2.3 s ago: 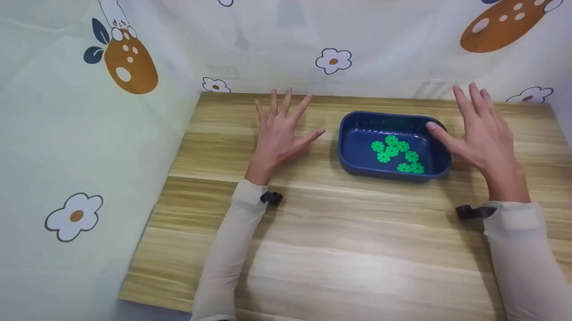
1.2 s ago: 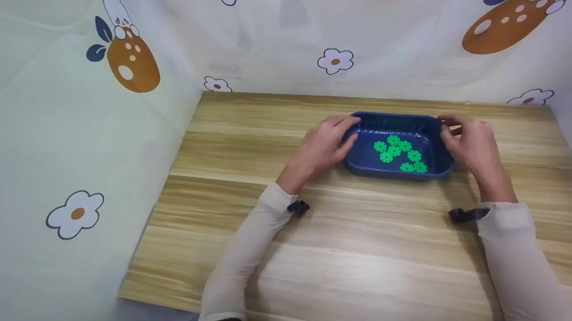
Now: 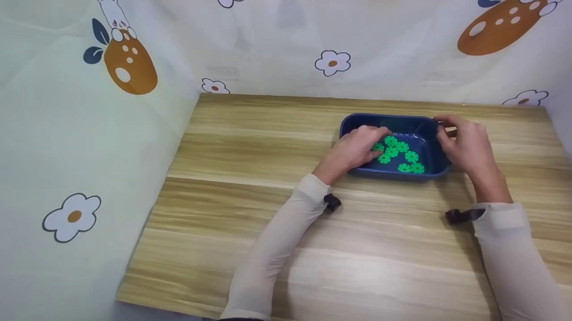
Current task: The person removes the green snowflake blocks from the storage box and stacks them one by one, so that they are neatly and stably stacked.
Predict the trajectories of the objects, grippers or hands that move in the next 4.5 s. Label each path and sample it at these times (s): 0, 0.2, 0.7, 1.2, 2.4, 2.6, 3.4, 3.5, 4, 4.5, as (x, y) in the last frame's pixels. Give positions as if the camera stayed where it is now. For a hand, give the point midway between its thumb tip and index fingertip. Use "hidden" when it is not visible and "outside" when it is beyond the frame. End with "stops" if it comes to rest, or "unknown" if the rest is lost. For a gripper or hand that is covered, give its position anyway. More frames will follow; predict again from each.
green snowflake block: (378, 147) (378, 147) (379, 149) (379, 150) (379, 150) (380, 149) (386, 144) (388, 143) (384, 145) (354, 134)
left hand: (383, 147) (381, 150) (377, 154) (375, 155) (376, 151) (377, 150) (388, 148) (389, 148) (385, 149) (356, 138)

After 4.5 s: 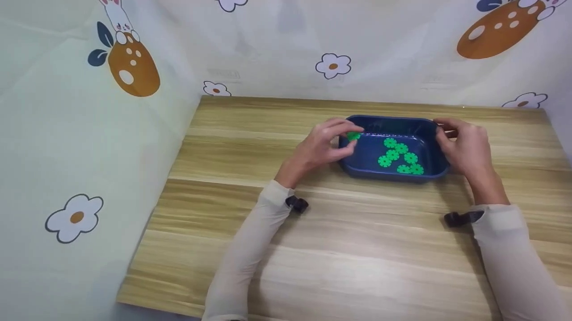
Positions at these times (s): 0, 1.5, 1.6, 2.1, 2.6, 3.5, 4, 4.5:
green snowflake block: (354, 136) (308, 146) (308, 147) (308, 148) (306, 148) hidden hidden hidden
left hand: (356, 140) (310, 149) (310, 150) (310, 152) (308, 152) (319, 142) (337, 140) (359, 147)

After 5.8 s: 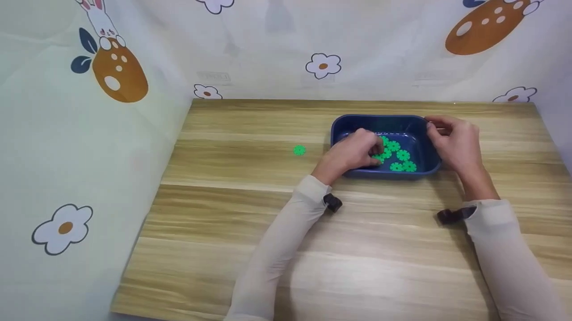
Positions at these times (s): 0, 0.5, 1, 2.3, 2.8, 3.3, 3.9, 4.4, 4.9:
green snowflake block: (379, 159) (377, 156) (374, 155) (372, 154) (371, 153) (372, 151) (377, 142) (363, 137) (343, 134)
left hand: (378, 162) (376, 160) (375, 158) (372, 158) (370, 157) (370, 157) (379, 145) (366, 141) (346, 139)

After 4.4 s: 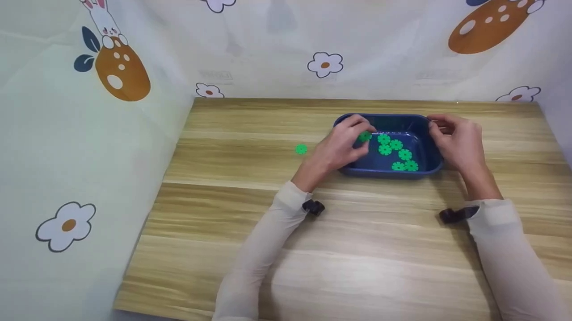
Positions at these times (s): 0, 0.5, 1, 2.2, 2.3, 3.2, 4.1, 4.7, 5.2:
green snowflake block: (365, 136) (344, 133) (329, 133) (304, 142) (302, 144) (300, 148) stops
left hand: (368, 140) (347, 138) (330, 137) (306, 146) (304, 147) (300, 153) (302, 154) (303, 152) (312, 133)

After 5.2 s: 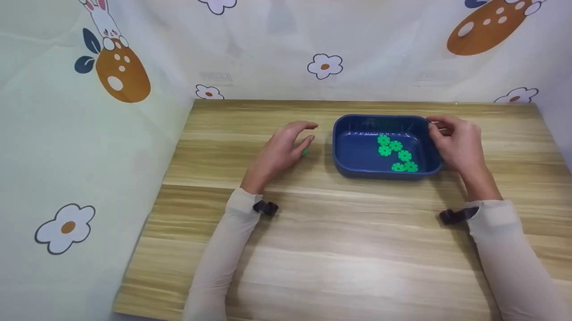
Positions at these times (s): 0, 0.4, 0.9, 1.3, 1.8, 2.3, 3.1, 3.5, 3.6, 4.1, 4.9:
left hand: (313, 135) (330, 135) (352, 139) (369, 142) (382, 147) (388, 152) (386, 153) (386, 152) (386, 153) (385, 158) (384, 161)

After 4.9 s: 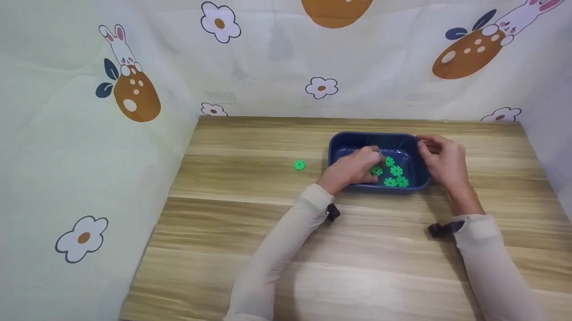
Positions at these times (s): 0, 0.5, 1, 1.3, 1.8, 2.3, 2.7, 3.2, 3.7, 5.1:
green snowflake block: (376, 170) (375, 166) (363, 164) (351, 160) (328, 157) (303, 155) (299, 160) stops
left hand: (377, 176) (376, 172) (366, 169) (353, 167) (330, 161) (305, 160) (300, 163) stops

